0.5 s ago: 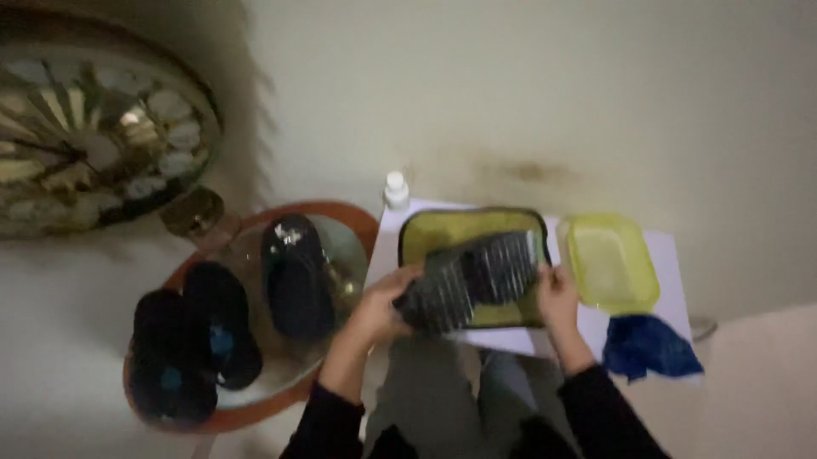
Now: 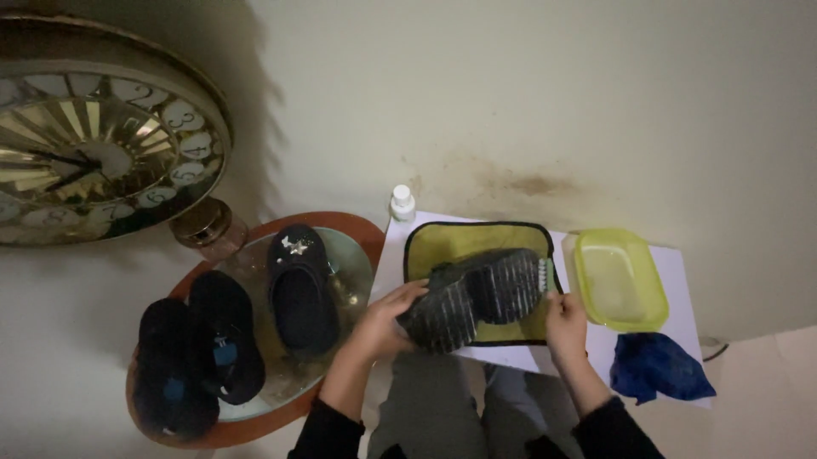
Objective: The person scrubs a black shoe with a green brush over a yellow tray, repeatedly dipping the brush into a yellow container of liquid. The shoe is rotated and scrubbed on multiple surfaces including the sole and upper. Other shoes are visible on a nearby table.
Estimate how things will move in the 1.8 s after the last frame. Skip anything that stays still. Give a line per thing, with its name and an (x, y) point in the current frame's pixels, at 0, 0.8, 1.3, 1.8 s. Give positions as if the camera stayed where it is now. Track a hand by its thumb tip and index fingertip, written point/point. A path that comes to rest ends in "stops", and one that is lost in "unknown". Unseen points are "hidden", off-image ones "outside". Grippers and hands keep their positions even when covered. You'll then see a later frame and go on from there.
black clog shoe: (472, 298) (472, 299) (478, 283) (466, 279)
green scrub brush: (548, 277) (545, 284) (560, 259) (525, 261)
left hand: (420, 351)/(429, 292) (427, 361)/(429, 289) (452, 335)/(438, 283) (417, 321)/(420, 272)
right hand: (556, 292)/(555, 306) (552, 303)/(551, 316) (564, 283)/(562, 295) (534, 286)/(538, 279)

